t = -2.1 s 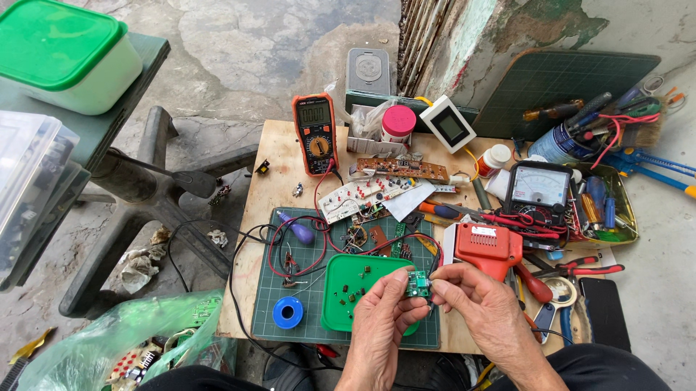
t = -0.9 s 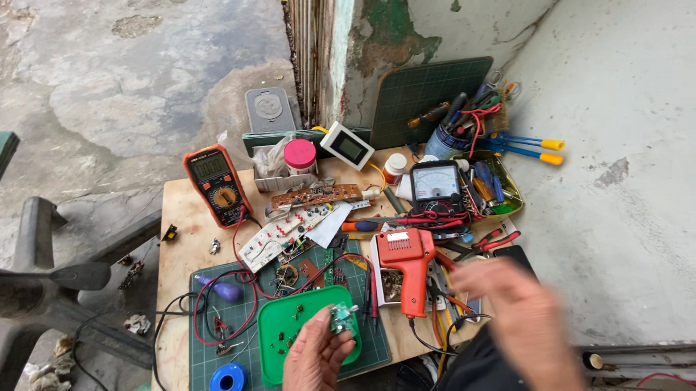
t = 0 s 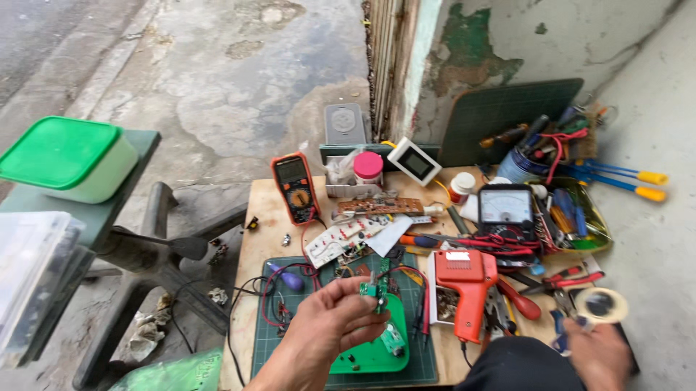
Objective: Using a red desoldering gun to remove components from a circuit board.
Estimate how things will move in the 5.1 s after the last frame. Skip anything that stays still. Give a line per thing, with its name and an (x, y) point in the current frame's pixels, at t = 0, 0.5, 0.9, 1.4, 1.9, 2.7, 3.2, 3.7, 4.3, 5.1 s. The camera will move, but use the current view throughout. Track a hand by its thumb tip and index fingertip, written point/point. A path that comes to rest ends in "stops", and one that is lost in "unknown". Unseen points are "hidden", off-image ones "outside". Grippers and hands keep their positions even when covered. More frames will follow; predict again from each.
small green circuit board: (373, 293) (342, 247) (327, 242) (330, 242) (330, 237) (331, 239) (334, 235) (326, 244) stops
magnifying glass with blue handle: (589, 315) (417, 215) (344, 268) (356, 266) (357, 263) (356, 264) (353, 258) (345, 268) stops
left hand: (372, 297)/(364, 287) (342, 252)/(334, 245) (327, 238)/(330, 232) (338, 235)/(335, 233) (344, 238)/(336, 232) (339, 234)/(341, 229) (318, 233)/(325, 230) (314, 224)/(323, 231) (317, 220)/(329, 224) (308, 216)/(324, 231)
right hand: (566, 319)/(577, 331) (419, 227)/(412, 251) (348, 271)/(339, 266) (360, 275)/(352, 267) (362, 271)/(353, 261) (361, 272)/(353, 264) (359, 263)/(345, 257) (352, 272)/(340, 270) (353, 273)/(339, 270) (355, 277)/(345, 273)

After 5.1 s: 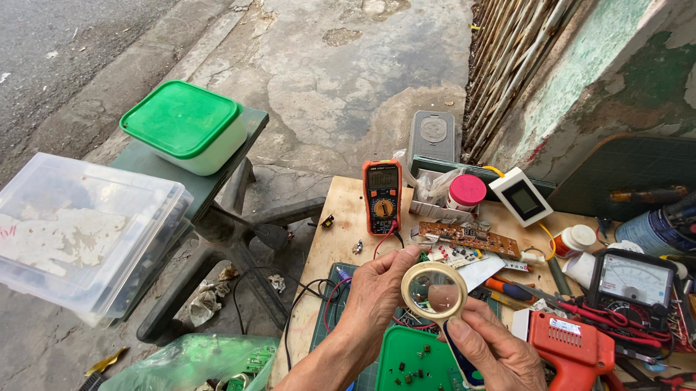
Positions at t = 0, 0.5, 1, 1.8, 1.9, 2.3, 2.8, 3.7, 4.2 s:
small green circuit board: (426, 278) (424, 279) (424, 279) (424, 279) (424, 279) (415, 273) (420, 285) (452, 290) (463, 292)
magnifying glass with blue handle: (443, 315) (442, 316) (442, 317) (440, 319) (441, 319) (513, 280) (461, 356) (464, 375) (464, 375)
left hand: (417, 246)/(430, 266) (418, 246)/(432, 268) (418, 246)/(425, 274) (419, 245)/(429, 274) (417, 245)/(429, 271) (406, 250)/(422, 259) (412, 261)/(409, 277) (441, 296)/(447, 274) (451, 296)/(454, 277)
right hand: (453, 326)/(437, 315) (450, 329)/(438, 317) (451, 328)/(437, 321) (449, 329)/(435, 321) (449, 330)/(430, 319) (521, 290)/(497, 301) (459, 380)/(473, 351) (469, 308)/(470, 290) (485, 299)/(476, 304)

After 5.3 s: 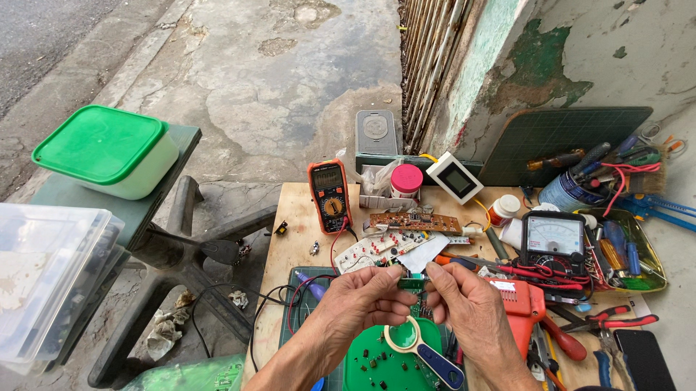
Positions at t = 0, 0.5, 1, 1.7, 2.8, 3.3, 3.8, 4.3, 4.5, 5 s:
left hand: (400, 267)/(399, 285) (394, 263)/(400, 299) (393, 263)/(398, 295) (391, 262)/(401, 293) (391, 259)/(394, 292) (398, 282)/(400, 272) (398, 285)/(403, 262) (400, 284)/(402, 263) (401, 285)/(404, 263) (398, 287)/(400, 256)
right hand: (430, 268)/(424, 291) (430, 273)/(427, 288) (430, 275)/(423, 282) (427, 277)/(421, 283) (427, 278)/(425, 297) (430, 276)/(429, 303) (424, 290)/(421, 280) stops

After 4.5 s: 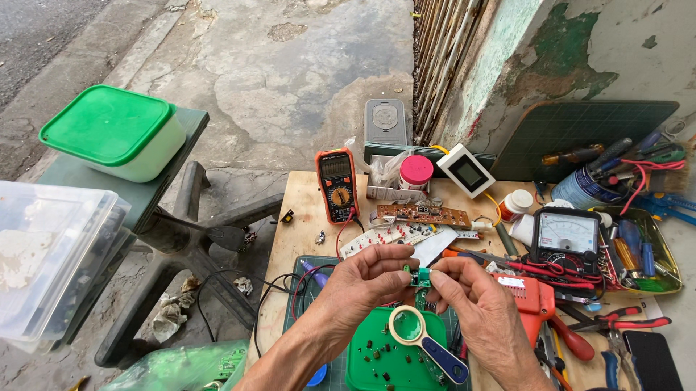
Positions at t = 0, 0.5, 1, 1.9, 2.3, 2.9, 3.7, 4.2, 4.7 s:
right hand: (435, 278)/(429, 276) (432, 281)/(428, 274) (430, 283)/(429, 274) (432, 281)/(428, 278) (440, 270)/(426, 290) (430, 285)/(427, 285) (425, 291)/(424, 278) stops

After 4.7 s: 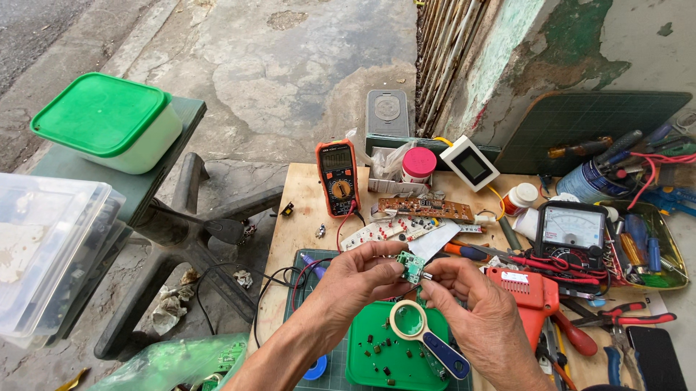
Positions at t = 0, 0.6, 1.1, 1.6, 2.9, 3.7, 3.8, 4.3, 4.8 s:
small green circuit board: (410, 266) (411, 266) (411, 265) (413, 264) (413, 268) (402, 260) (405, 263) (413, 305) (433, 361)
left hand: (402, 266)/(407, 250) (402, 267)/(405, 251) (402, 266)/(403, 249) (403, 269)/(408, 248) (406, 270)/(408, 253) (396, 271)/(402, 239) (401, 271)/(400, 242) (396, 293)/(416, 308) (422, 351)/(420, 338)
right hand: (424, 287)/(424, 275) (428, 287)/(430, 276) (430, 283)/(430, 280) (425, 288)/(428, 277) (428, 289)/(431, 278) (443, 279)/(437, 290) (444, 287)/(430, 251) (432, 314)/(421, 292) (439, 349)/(434, 367)

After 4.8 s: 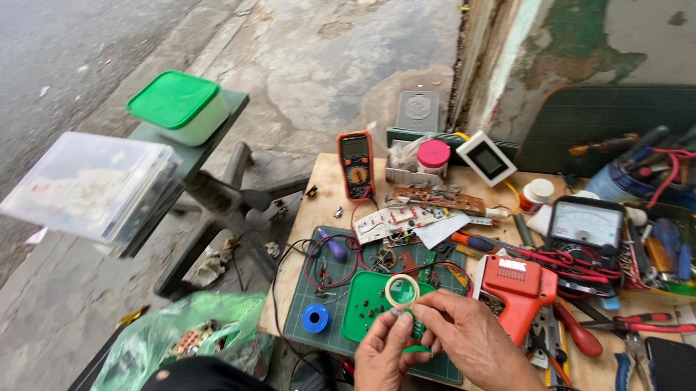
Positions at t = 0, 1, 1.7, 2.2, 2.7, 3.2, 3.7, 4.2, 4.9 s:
small green circuit board: (414, 325) (330, 311) (337, 329) (339, 339) (342, 350) (362, 359) (361, 357) hidden hidden
left hand: (408, 317)/(410, 309) (322, 289)/(329, 285) (351, 324)/(348, 321) (350, 326)/(350, 321) (339, 327)/(349, 332) (384, 353)/(350, 321) (384, 347)/(351, 316) (396, 355)/(350, 322) (383, 348)/(355, 313)
right hand: (415, 309)/(410, 326) (416, 305)/(430, 292) (402, 316)/(433, 286) (405, 319)/(433, 288) (393, 311)/(427, 277) (339, 343)/(346, 281) (345, 336)/(353, 283) (343, 343)/(349, 284) (351, 344)/(354, 287)

